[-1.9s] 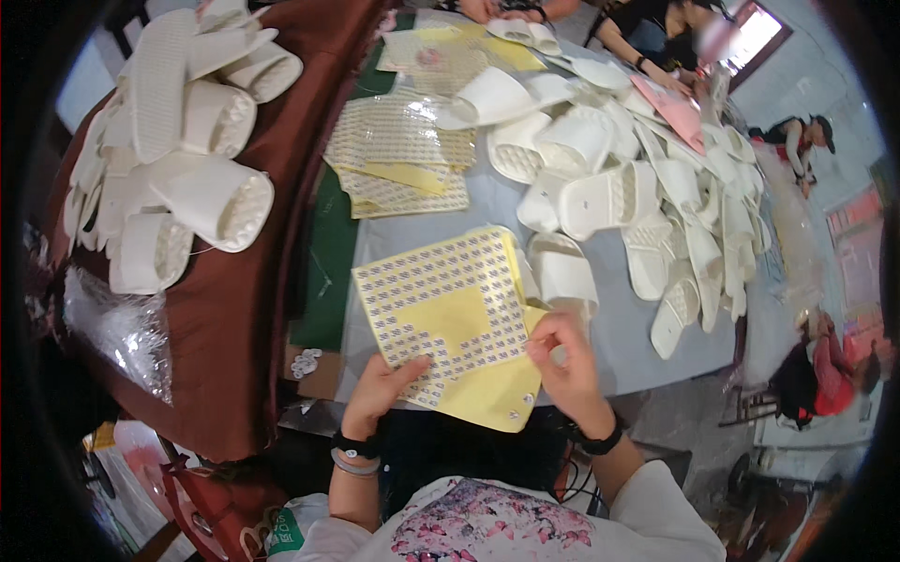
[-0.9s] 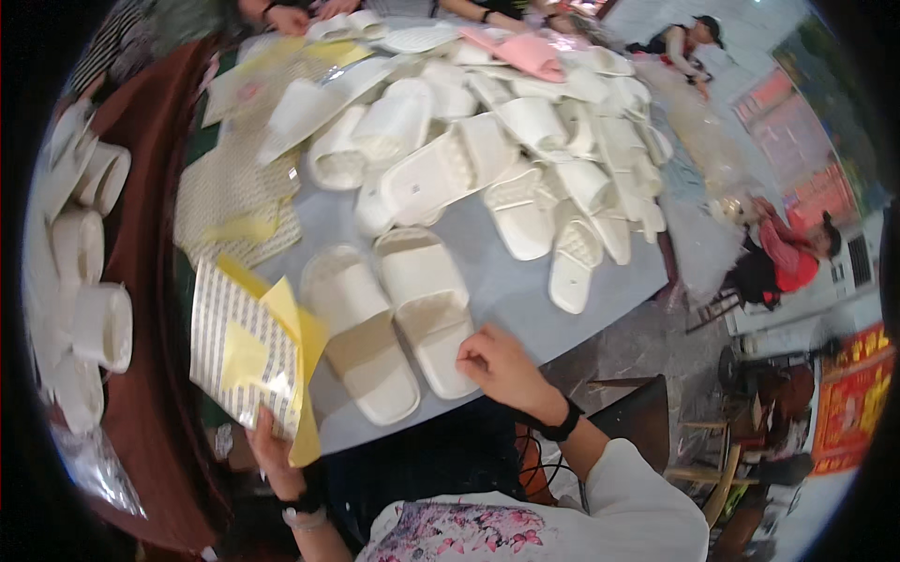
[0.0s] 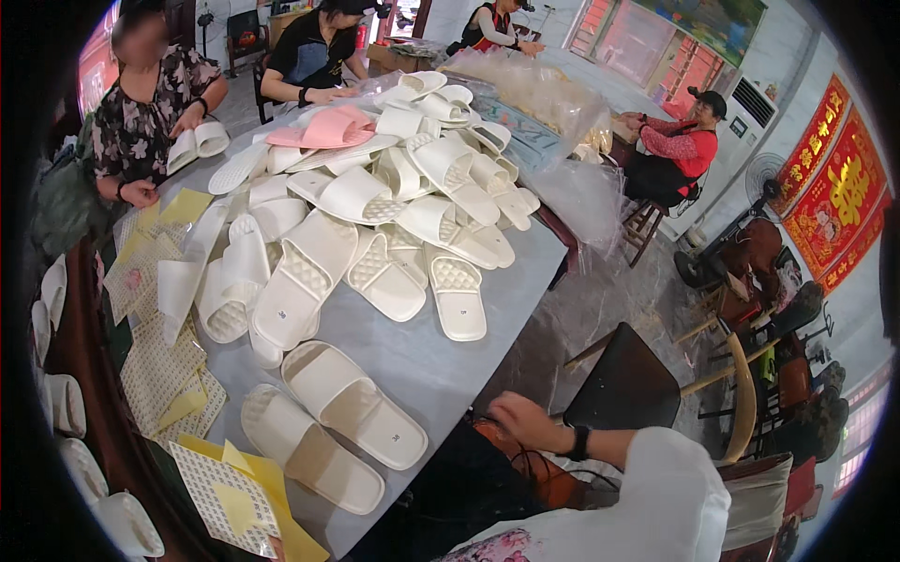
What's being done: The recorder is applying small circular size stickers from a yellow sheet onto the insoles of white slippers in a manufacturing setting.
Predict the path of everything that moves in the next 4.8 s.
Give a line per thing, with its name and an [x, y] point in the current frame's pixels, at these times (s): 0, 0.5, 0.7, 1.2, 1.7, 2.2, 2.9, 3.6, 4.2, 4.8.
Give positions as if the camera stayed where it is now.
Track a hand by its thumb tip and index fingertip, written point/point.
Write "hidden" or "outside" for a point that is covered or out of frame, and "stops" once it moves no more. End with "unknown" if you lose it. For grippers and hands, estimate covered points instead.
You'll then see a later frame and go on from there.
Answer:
yellow size sticker sheets: [246, 503] [240, 493] [242, 493] [247, 492] [252, 492] [260, 491] [254, 500] [251, 491] [251, 490] [273, 482]
white slipper: [309, 450] [309, 450] [309, 450] [309, 450] [309, 450] [309, 450] [309, 450] [331, 460] [378, 146] hidden
white slipper: [354, 405] [354, 405] [354, 405] [354, 405] [354, 405] [354, 405] [354, 405] [333, 395] [432, 98] hidden
right hand: [496, 411]/[496, 408] [543, 496]/[548, 497] [540, 494]/[544, 496] [542, 494]/[544, 497] [528, 461]/[530, 465] [528, 454]/[530, 457] [569, 421]/[569, 415] [328, 432]/[333, 416] [399, 128]/[412, 126] [274, 324]/[262, 321]

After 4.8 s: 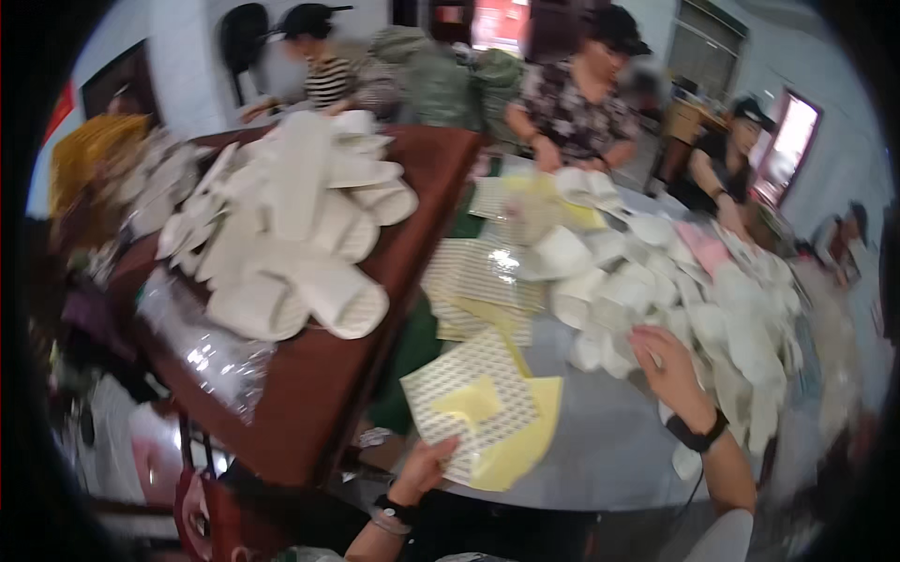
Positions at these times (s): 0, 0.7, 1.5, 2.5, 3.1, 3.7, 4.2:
yellow size sticker sheets: [481, 410] [496, 413] [474, 417] [470, 417] [435, 393] [467, 402] [561, 436]
white slipper: [323, 285] [323, 287] [295, 325] [329, 329] [594, 473] [521, 447] hidden
white slipper: [256, 303] [256, 303] [272, 265] [392, 398] [658, 435] [599, 439] [606, 429]
left hand: [454, 440]/[459, 424] [475, 439]/[489, 430] [462, 442]/[468, 426] [453, 438]/[454, 418] [423, 441]/[427, 426] [442, 442]/[444, 420] [528, 460]/[529, 442]
right hand: [642, 348]/[635, 339] [290, 299]/[276, 270] [306, 341]/[289, 284] [334, 316]/[362, 321] [659, 443]/[639, 446] [601, 475]/[621, 451] [576, 490]/[599, 464]

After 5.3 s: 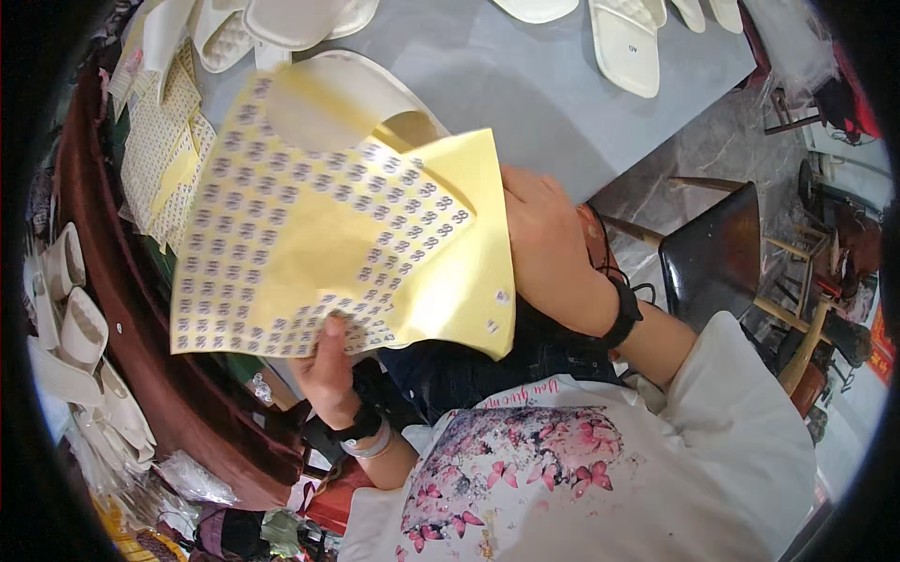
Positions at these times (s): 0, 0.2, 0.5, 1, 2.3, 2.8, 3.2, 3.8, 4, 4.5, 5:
yellow size sticker sheets: [342, 239] [340, 231] [346, 218] [364, 215] [331, 214] [331, 219] [333, 220] [350, 221] [334, 231] [316, 256] [329, 247]
left hand: [324, 322]/[302, 292] [326, 318]/[308, 290] [341, 309]/[325, 280] [348, 301]/[332, 270] [335, 302]/[321, 273] [348, 310]/[334, 281] [347, 304]/[334, 277] [358, 297]/[354, 271] [358, 306]/[355, 282] [359, 341]/[355, 306] [360, 335]/[368, 307]
right hand: [478, 220]/[480, 203] [475, 220]/[474, 200] [472, 221]/[475, 198] [476, 220]/[473, 191] [546, 181]/[542, 171] [475, 207]/[481, 195] [471, 209]/[474, 194] [468, 247]/[454, 231] [397, 292]/[370, 281] [376, 309]/[358, 300] [389, 304]/[382, 295]

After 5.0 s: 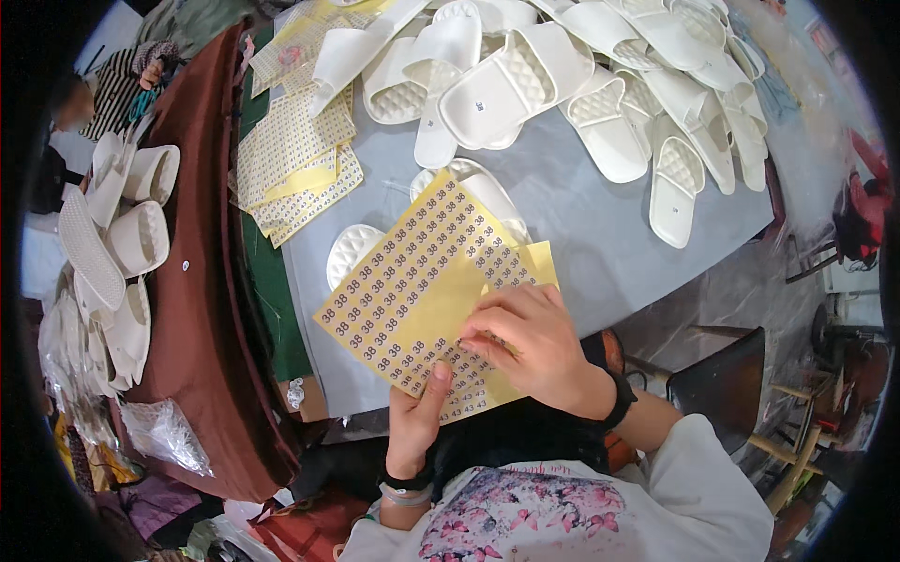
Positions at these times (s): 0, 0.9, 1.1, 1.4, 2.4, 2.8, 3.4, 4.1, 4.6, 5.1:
yellow size sticker sheets: [436, 295] [328, 308] [333, 308] [349, 304] [342, 298] [333, 303] [328, 296] [332, 289] [337, 296] [366, 289]
white slipper: [356, 257] [356, 257] [356, 257] [356, 257] [445, 309] [575, 203] [679, 13] outside [647, 21] [647, 21]
white slipper: [489, 208] [483, 246] [481, 243] [485, 250] [489, 258] [671, 172] [728, 26] [709, 6] hidden hidden
left hand: [438, 366]/[444, 351] [314, 356]/[326, 329] [328, 360]/[341, 337] [339, 355]/[349, 342] [334, 350]/[352, 337] [324, 354]/[342, 333] [324, 358]/[335, 333] [327, 352]/[338, 331] [333, 352]/[343, 331] [351, 339]/[360, 321]
right hand: [478, 345]/[482, 334] [522, 300]/[528, 297] [522, 301]/[528, 297] [529, 300]/[535, 291] [437, 321]/[452, 296] [601, 237]/[616, 227] [693, 5]/[685, 7] outside [707, 14]/[708, 4] [539, 276]/[518, 243]

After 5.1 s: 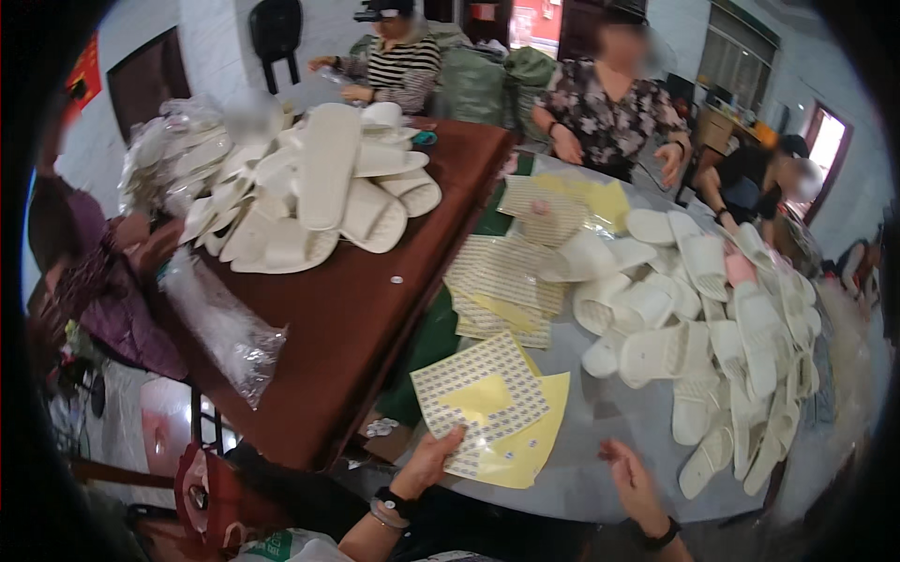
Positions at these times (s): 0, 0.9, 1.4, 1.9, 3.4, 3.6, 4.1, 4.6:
yellow size sticker sheets: [492, 407] [513, 407] [511, 428] [503, 424] [482, 408] [490, 398] [481, 397] [470, 393]
white slipper: [328, 166] [328, 166] [328, 166] [328, 166] [352, 135] [372, 109] [649, 227] [732, 412]
white slipper: hidden hidden hidden hidden [274, 166] [289, 157] [570, 312] [649, 462]
left hand: [457, 429]/[466, 421] [489, 441]/[497, 433] [474, 457]/[475, 444] [465, 450]/[470, 445] [476, 438]/[486, 430] [471, 434]/[479, 419] [463, 433]/[467, 414] [449, 427]/[454, 410]
right hand: [614, 466]/[612, 443] [568, 437]/[563, 417] [546, 470]/[547, 450] [562, 457]/[571, 437] [332, 179]/[390, 132] [358, 141]/[432, 109] [694, 263]/[657, 259] [755, 444]/[717, 429]

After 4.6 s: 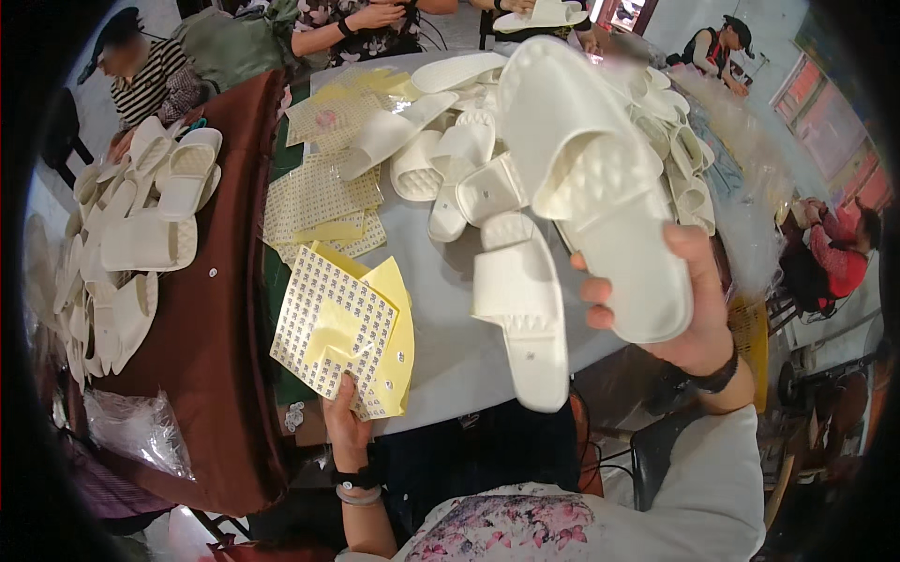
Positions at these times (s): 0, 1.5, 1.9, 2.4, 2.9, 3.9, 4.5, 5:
yellow size sticker sheets: [343, 332] [329, 342] [369, 344] [384, 347] [420, 344] [458, 330] stops
white slipper: [598, 190] [434, 326] [416, 260] stops
white slipper: [522, 309] [477, 303] stops
left hand: [345, 377]/[342, 357] [331, 390]/[331, 368] [355, 389]/[351, 371] [368, 391]/[362, 376] [403, 399]/[394, 380] [443, 376]/[442, 366] [450, 379]/[450, 373] [448, 381]/[448, 376]
right hand: [669, 224]/[603, 226] [456, 359]/[438, 371] [511, 341]/[511, 330] [503, 343]/[506, 333] [503, 344]/[505, 329] [543, 329]/[536, 321] [525, 355]/[529, 347] [534, 349]/[537, 340]

